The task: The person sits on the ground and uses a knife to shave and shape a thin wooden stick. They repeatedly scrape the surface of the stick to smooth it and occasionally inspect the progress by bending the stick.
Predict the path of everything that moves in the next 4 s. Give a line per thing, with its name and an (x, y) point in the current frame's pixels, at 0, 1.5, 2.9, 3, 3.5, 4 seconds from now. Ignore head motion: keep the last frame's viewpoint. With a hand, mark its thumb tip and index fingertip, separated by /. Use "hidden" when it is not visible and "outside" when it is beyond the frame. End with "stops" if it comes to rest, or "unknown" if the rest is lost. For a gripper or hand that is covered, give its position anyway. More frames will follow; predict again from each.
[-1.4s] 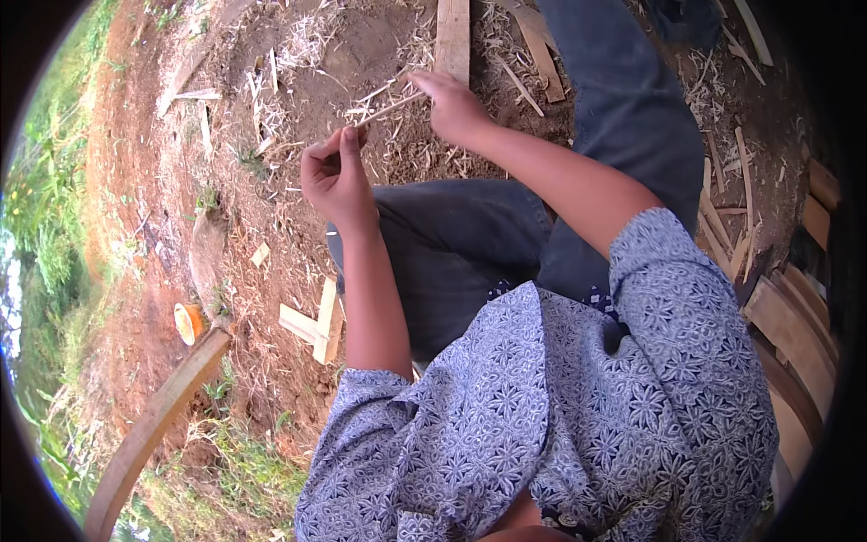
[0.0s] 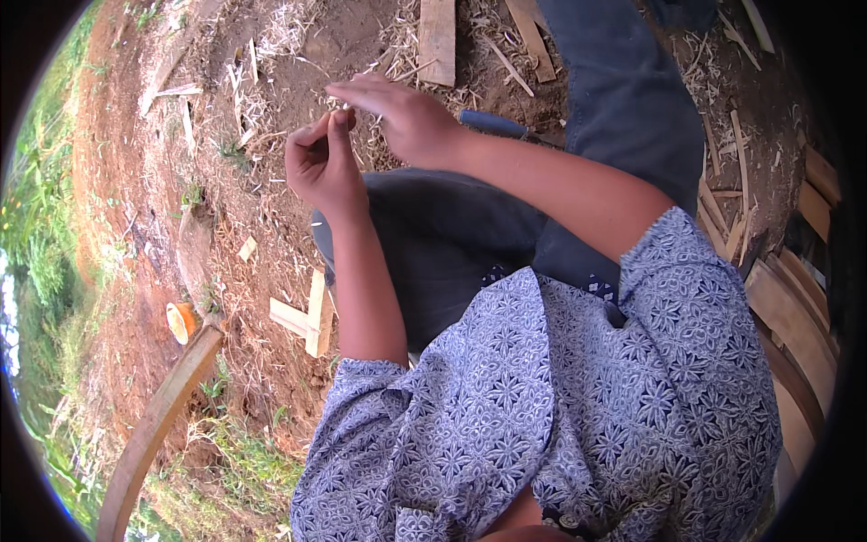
thin wooden stick: (409, 72) (398, 79) (387, 89) (403, 78) (401, 79) (374, 90)
sandpaper piece with blue lettering: hidden hidden hidden (358, 79) (360, 78) (414, 79)
left hand: (336, 120)/(329, 129) (333, 118)/(326, 133) (343, 113)/(334, 126) (345, 121)/(335, 133) (340, 118)/(334, 132) (336, 112)/(337, 106)
right hand: (386, 114)/(336, 87) (374, 127)/(329, 103) (428, 87)/(393, 54) (385, 118)/(336, 92) (388, 126)/(339, 96) (411, 78)/(393, 62)

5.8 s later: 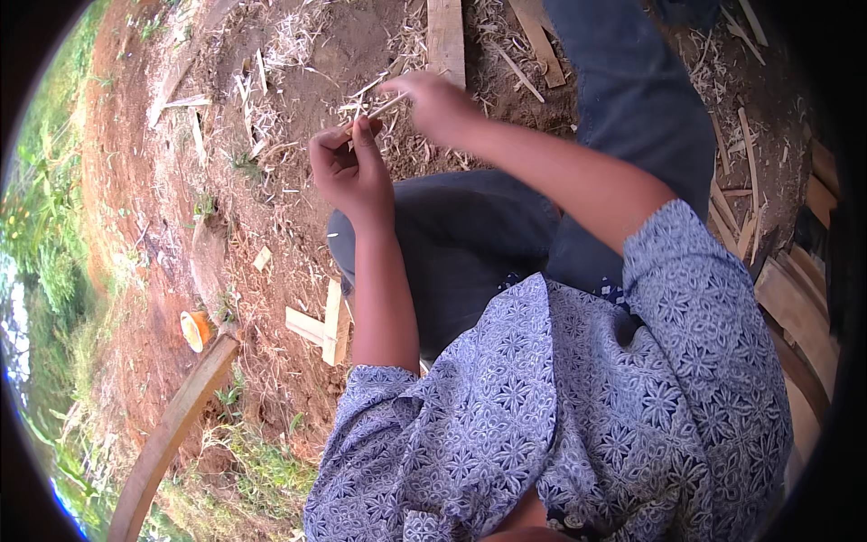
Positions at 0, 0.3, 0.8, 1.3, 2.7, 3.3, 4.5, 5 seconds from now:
thin wooden stick: (385, 107) (425, 84) (424, 84) (408, 102) (400, 135) (407, 117) (405, 131) (404, 137)
sandpaper piece with blue lettering: hidden hidden hidden (456, 31) (445, 84) (423, 134) hidden hidden
left hand: (360, 119)/(350, 133) (359, 119)/(357, 150) (352, 128)/(364, 147) (378, 133)/(384, 150) (400, 152)/(393, 163) (396, 151)/(396, 165) (390, 157)/(391, 174) (389, 155)/(388, 176)
right hand: (416, 105)/(376, 89) (400, 125)/(349, 118) (405, 124)/(359, 115) (453, 30)/(452, 24) (458, 87)/(423, 70) (419, 131)/(366, 121) (418, 110)/(383, 96) (415, 121)/(389, 124)

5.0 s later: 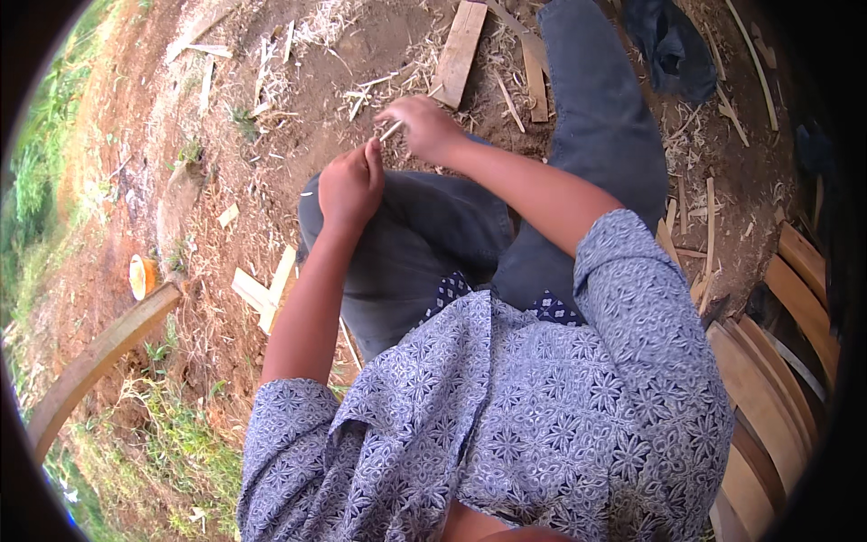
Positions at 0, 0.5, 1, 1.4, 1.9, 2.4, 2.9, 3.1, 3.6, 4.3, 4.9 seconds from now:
thin wooden stick: (393, 129) (395, 124) (422, 102) (412, 108) (415, 104) (382, 132) (411, 111) (394, 125) (397, 127) (386, 129) (389, 127)
right hand: (406, 121)/(383, 118) (406, 116)/(396, 113) (403, 130)/(374, 113) (393, 146)/(358, 119) (403, 133)/(370, 104) (407, 130)/(380, 98) (405, 136)/(379, 103) (417, 119)/(394, 90) (426, 117)/(411, 85) (411, 124)/(389, 95) (417, 117)/(397, 85)

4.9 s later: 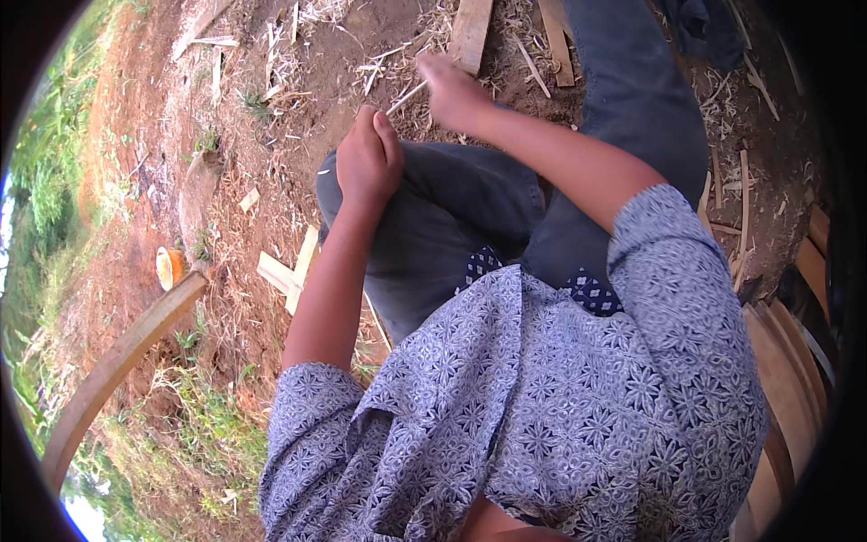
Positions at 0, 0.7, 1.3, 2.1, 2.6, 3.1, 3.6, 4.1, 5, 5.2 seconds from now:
thin wooden stick: (408, 96) (408, 97) (406, 98) (422, 84) (416, 90) (414, 87) (406, 95) (401, 99) (401, 99) (428, 80)
sandpaper piece with blue lettering: hidden hidden hidden (466, 41) (457, 66) (466, 79) (416, 70) (407, 79) (415, 74) (390, 88)
left hand: (380, 112)/(379, 121) (385, 114)/(383, 123) (383, 116)/(379, 124) (392, 108)/(387, 114) (405, 106)/(395, 108) (396, 107)/(391, 111) (392, 108)/(389, 113) (392, 109)/(387, 115) (386, 113)/(385, 116) (382, 116)/(383, 119)
right hand: (438, 85)/(414, 53) (444, 88)/(419, 59) (438, 91)/(409, 63) (467, 45)/(455, 28) (466, 75)/(437, 58) (464, 84)/(444, 54) (444, 92)/(411, 65) (434, 104)/(401, 76) (440, 100)/(404, 73) (420, 121)/(379, 100)

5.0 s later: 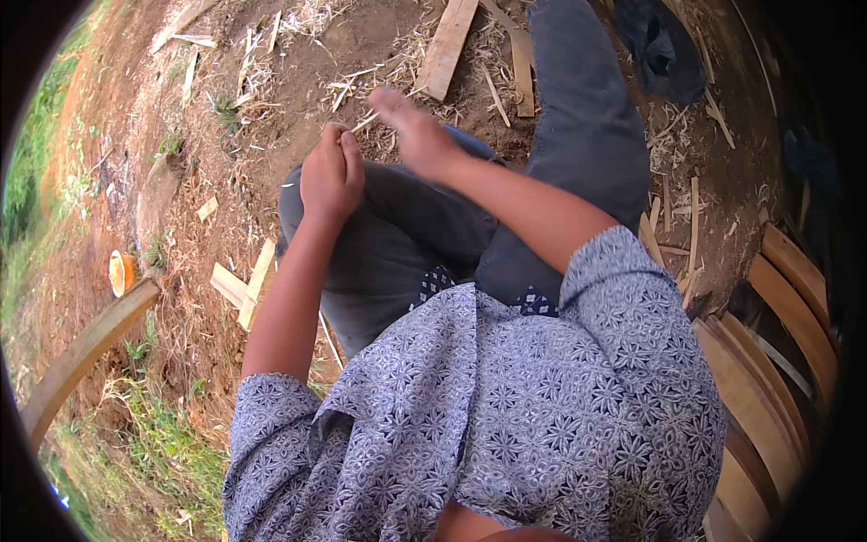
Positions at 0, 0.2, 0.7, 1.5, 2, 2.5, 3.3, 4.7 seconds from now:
thin wooden stick: (367, 121) (394, 104) (394, 106) (351, 77) (394, 250) (450, 379) (453, 314) (422, 184)
sandpaper piece with blue lettering: (382, 98) (358, 109) (362, 110) (431, 87) (482, 165) (542, 340) (530, 277) (491, 180)
left hand: (352, 133)/(350, 136) (348, 136)/(348, 139) (344, 139)/(346, 139) (308, 143)/(317, 138) (319, 345)/(322, 311) (304, 450)/(326, 384) (317, 397)/(349, 343) (328, 229)/(332, 240)
right hand: (403, 124)/(372, 96) (382, 144)/(346, 120) (378, 147)/(340, 121) (446, 43)/(422, 48) (545, 120)/(510, 97) (607, 320)/(605, 283) (608, 260)/(578, 172) (529, 141)/(516, 138)

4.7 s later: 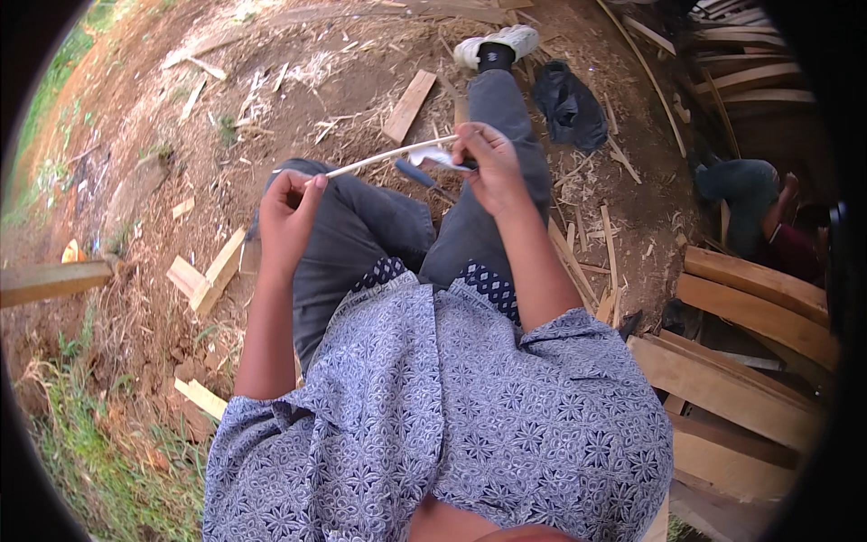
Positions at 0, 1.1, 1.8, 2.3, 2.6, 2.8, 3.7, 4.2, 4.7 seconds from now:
thin wooden stick: (394, 152) (416, 148) (423, 145) (378, 153) (349, 151) (340, 150) (367, 143) (360, 144) (337, 185)
sandpaper piece with blue lettering: (439, 159) (430, 160) (418, 168) (406, 249) (424, 225) (432, 219) (461, 195) (464, 196) (482, 231)
left hand: (320, 177)/(318, 191) (353, 175)/(348, 183) (358, 170)/(358, 178) (377, 158)/(386, 140) (348, 156)/(352, 134) (341, 157)/(346, 136) (266, 150)/(277, 132) (250, 156)/(257, 135) (303, 202)/(298, 161)
right hand: (464, 128)/(456, 132) (459, 129)/(448, 129) (446, 135)/(436, 137) (384, 211)/(393, 226) (422, 177)/(415, 195) (439, 173)/(433, 186) (476, 161)/(473, 155) (478, 167)/(481, 155) (513, 208)/(526, 187)

